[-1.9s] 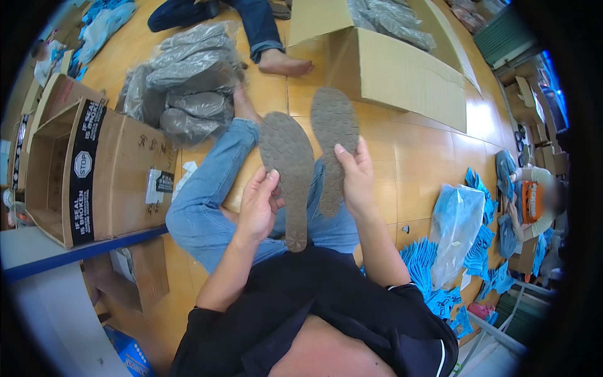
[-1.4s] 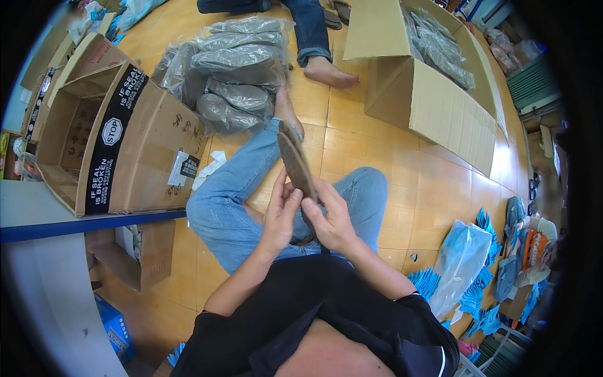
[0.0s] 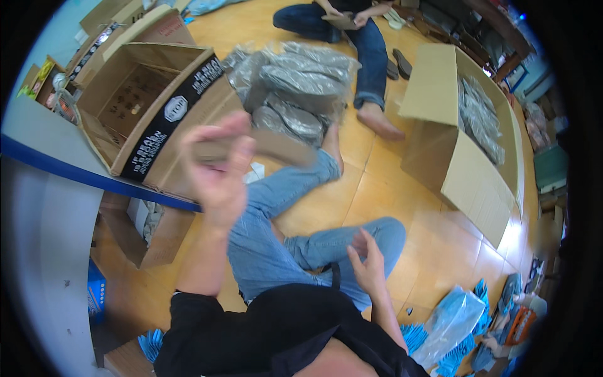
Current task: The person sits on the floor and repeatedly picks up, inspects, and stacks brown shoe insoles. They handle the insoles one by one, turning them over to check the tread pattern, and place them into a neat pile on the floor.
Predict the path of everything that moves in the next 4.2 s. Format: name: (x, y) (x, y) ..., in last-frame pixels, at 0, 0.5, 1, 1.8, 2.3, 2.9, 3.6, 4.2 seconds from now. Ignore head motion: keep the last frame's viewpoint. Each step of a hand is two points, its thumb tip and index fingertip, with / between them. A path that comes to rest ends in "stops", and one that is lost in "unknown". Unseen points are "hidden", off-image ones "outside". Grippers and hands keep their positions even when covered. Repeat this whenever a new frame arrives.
clear plastic bag: (273, 123) (273, 123) (273, 123) (278, 131) (284, 131) (292, 127) (350, 229) (360, 224)
thick stack of brown insoles: (273, 123) (273, 123) (273, 123) (278, 131) (284, 131) (292, 127) (349, 226) (358, 223)
left hand: (239, 139)/(216, 130) (177, 104)/(166, 97) (293, 155)/(284, 155) (275, 146)/(273, 145) (275, 134)/(275, 135) (267, 112)/(270, 114) (356, 274)/(360, 268) (321, 203)/(355, 194)
right hand: (350, 249)/(361, 230) (360, 243)/(368, 229) (388, 229)/(381, 225) (383, 229)/(378, 224) (382, 227)/(377, 223) (381, 226)/(376, 222) (355, 240)/(333, 230) (373, 238)/(396, 209)

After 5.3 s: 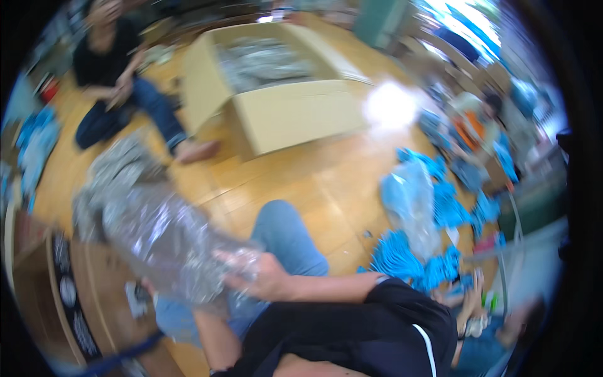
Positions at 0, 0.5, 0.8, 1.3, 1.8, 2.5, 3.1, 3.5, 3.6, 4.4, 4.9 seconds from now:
clear plastic bag: (174, 245) (183, 234) (184, 239) (232, 250) (72, 251) (151, 283) stops
thick stack of brown insoles: (171, 245) (186, 232) (192, 241) (239, 262) (247, 259) (263, 211) (249, 205) (196, 220) (189, 232) (232, 229) (205, 227)
left hand: (151, 265)/(170, 231) (184, 251)/(204, 229) (181, 274)/(199, 245) (186, 254)/(178, 230) (29, 305)/(34, 293) (152, 312)/(154, 313) (225, 279)/(213, 264) (185, 245)/(191, 208) (164, 245)/(185, 209) (259, 270)/(188, 233) (222, 258)/(175, 222)
right hand: (227, 281)/(218, 256) (212, 289)/(219, 215) (232, 297)/(203, 227) (283, 257)/(230, 248) (291, 227)/(243, 241) (298, 181)/(255, 183) (281, 170)/(238, 177) (210, 245)/(211, 181) (199, 239)/(207, 176) (242, 181)/(199, 194) (230, 202)/(210, 200)

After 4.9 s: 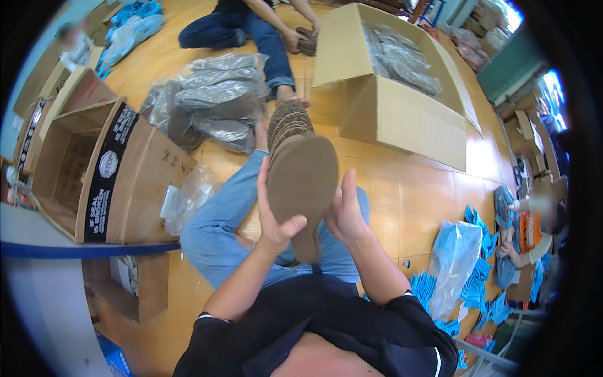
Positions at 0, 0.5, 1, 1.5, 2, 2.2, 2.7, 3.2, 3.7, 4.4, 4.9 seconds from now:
thick stack of brown insoles: (301, 179) (295, 194) (294, 185) (300, 186) (294, 181) (294, 183) (291, 179) (291, 181) (291, 183) (270, 168) (296, 173)
left hand: (308, 218)/(272, 158) (297, 197)/(267, 172) (296, 196)/(269, 179) (302, 191)/(278, 172) (303, 191)/(270, 167) (302, 190)/(269, 167) (302, 189)/(267, 167) (301, 189)/(268, 167) (295, 188)/(266, 165) (279, 179)/(251, 158) (307, 193)/(278, 158)
right hand: (342, 171)/(313, 157) (321, 173)/(292, 175) (312, 185)/(313, 178) (311, 182)/(320, 179) (307, 180)/(323, 169) (309, 179)/(324, 168) (325, 167)/(339, 163) (303, 173)/(314, 163) (301, 179)/(314, 167) (295, 178)/(306, 163) (300, 168)/(319, 147)

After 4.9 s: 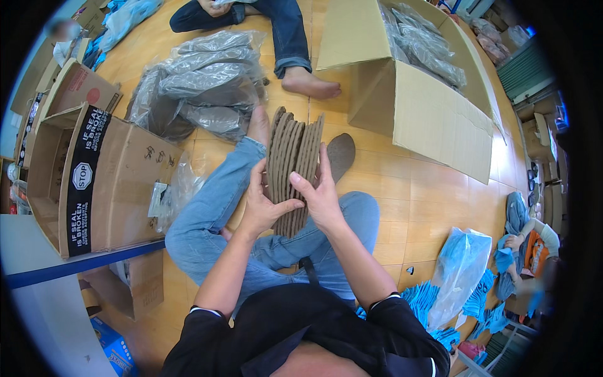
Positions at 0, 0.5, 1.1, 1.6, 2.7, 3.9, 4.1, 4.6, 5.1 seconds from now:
thick stack of brown insoles: (294, 170) (308, 172) (274, 173) (280, 171) (310, 160) (318, 157) (323, 159) (314, 156) (322, 149)
small stack of brown insoles: hidden hidden hidden hidden (235, 183) (289, 164) stops
left hand: (303, 202)/(270, 157) (309, 199)/(286, 161) (270, 179)/(267, 163) (279, 193)/(258, 166) (239, 189)/(239, 181) (297, 180)/(271, 157) stops
right hand: (293, 174)/(320, 144) (314, 173)/(321, 152) (324, 166)/(335, 161) (319, 161)/(325, 154) (282, 174)/(297, 164) (308, 151)/(327, 134) (320, 152)/(341, 139) (312, 152)/(339, 144) (318, 158)/(336, 129)

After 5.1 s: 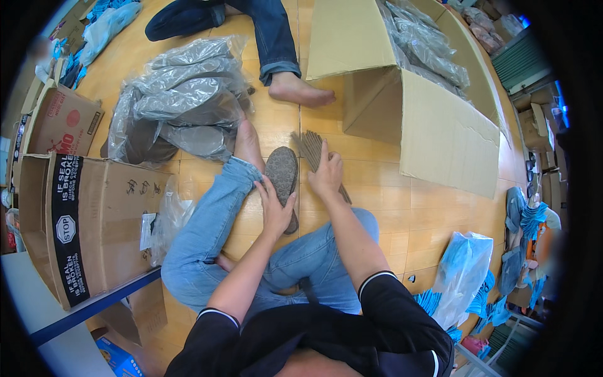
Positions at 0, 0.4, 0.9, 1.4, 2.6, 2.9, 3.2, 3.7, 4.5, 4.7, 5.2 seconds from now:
thick stack of brown insoles: (317, 162) (287, 171) (212, 216) (260, 250) (253, 259) (252, 262) (260, 256) (259, 257) (243, 261) (251, 261) (255, 262)
thin bunch of brown insoles: hidden hidden hidden hidden (309, 240) (300, 230) (300, 226) (298, 227) (314, 236) (308, 249) (304, 258)
left hand: (292, 195)/(261, 177) (257, 198)/(262, 169) (165, 282)/(203, 195) (227, 255)/(254, 226) (238, 276)/(242, 238) (246, 273)/(235, 238) (252, 272)/(236, 237) (239, 269)/(233, 237) (221, 268)/(220, 237) (212, 270)/(225, 234) (209, 263)/(237, 232)
right hand: (313, 172)/(330, 140) (292, 212)/(309, 135) (352, 221)/(312, 184) (271, 273)/(284, 214) (319, 252)/(324, 213) (306, 253)/(321, 221) (293, 266)/(300, 233) (280, 268)/(291, 232) (318, 252)/(346, 203) (347, 258)/(341, 208) (369, 274)/(332, 217)

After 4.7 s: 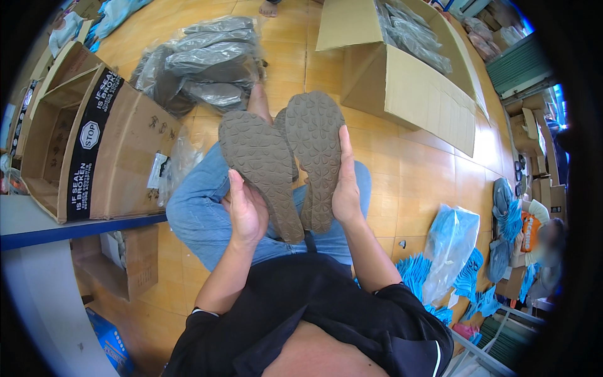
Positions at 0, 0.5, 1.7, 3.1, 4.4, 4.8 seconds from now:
thick stack of brown insoles: (264, 172) (266, 177) (261, 154) (312, 157) (280, 164) (296, 168)
thin bunch of brown insoles: (316, 156) (312, 159) (336, 142) (398, 167) (357, 180) (414, 198)
left hand: (231, 170)/(244, 148) (226, 171)/(253, 151) (263, 175)/(253, 132) (307, 169)/(312, 142) (282, 183)/(274, 151) (301, 186)/(297, 156)
right hand: (348, 155)/(341, 128) (367, 162)/(335, 132) (357, 154)/(357, 123) (392, 181)/(401, 177) (364, 176)/(361, 159) (420, 197)/(413, 190)

